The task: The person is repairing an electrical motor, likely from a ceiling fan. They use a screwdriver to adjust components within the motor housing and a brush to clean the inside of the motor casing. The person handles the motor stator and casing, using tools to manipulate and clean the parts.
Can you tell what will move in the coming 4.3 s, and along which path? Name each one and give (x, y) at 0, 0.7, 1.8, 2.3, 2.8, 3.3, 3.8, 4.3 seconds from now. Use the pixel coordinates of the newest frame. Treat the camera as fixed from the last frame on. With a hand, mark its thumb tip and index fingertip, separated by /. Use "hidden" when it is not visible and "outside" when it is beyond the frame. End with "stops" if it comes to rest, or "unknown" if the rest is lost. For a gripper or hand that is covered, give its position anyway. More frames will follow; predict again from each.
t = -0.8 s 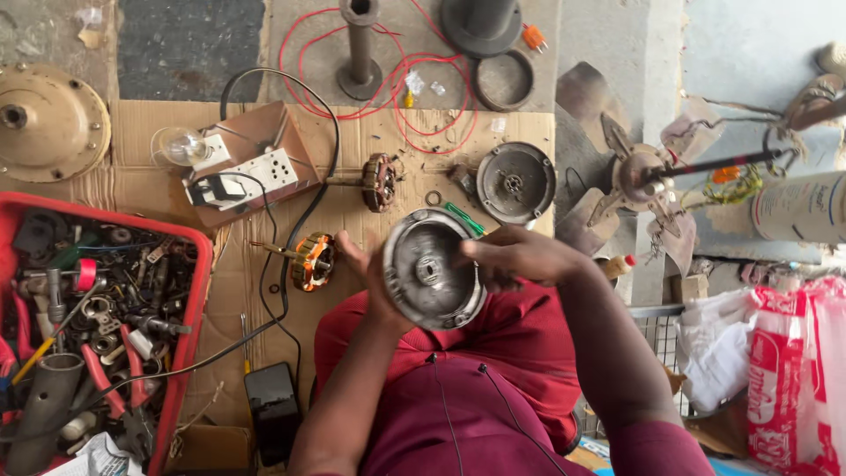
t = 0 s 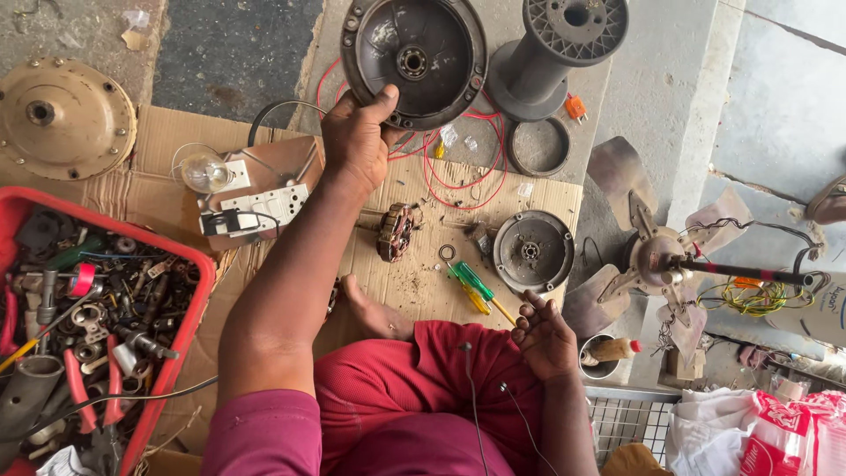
dark round motor casing: (414, 58) (416, 87) stops
stator with orange windings and shaft: (318, 284) (318, 284) (318, 284) (324, 276) (341, 276) (452, 329) (477, 344) (627, 212)
left hand: (391, 89)/(387, 82) (371, 160)/(369, 171) (413, 247)/(401, 225) (333, 294)/(308, 262) (345, 284)/(332, 259) (451, 350)/(444, 306) (400, 295)/(398, 297) (432, 282)/(421, 278)
right hand: (555, 305)/(529, 295) (559, 306)/(530, 294) (530, 286)/(504, 274) (544, 298)/(516, 287) (441, 281)/(431, 267) (483, 291)/(455, 286) (528, 318)/(473, 285) (650, 207)/(636, 163)

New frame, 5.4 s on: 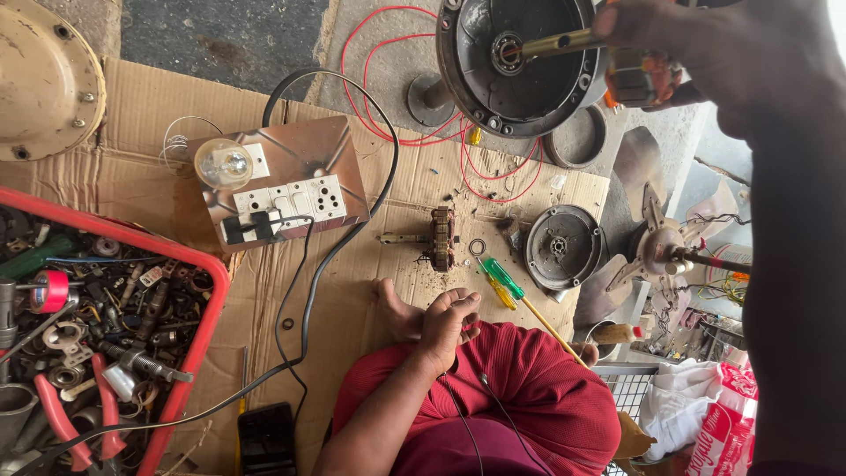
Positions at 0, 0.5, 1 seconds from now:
stator with orange windings and shaft: (637, 66) (601, 69) (533, 49)
right hand: (619, 24)/(616, 33) (557, 40)/(573, 49) (511, 92)/(542, 69)

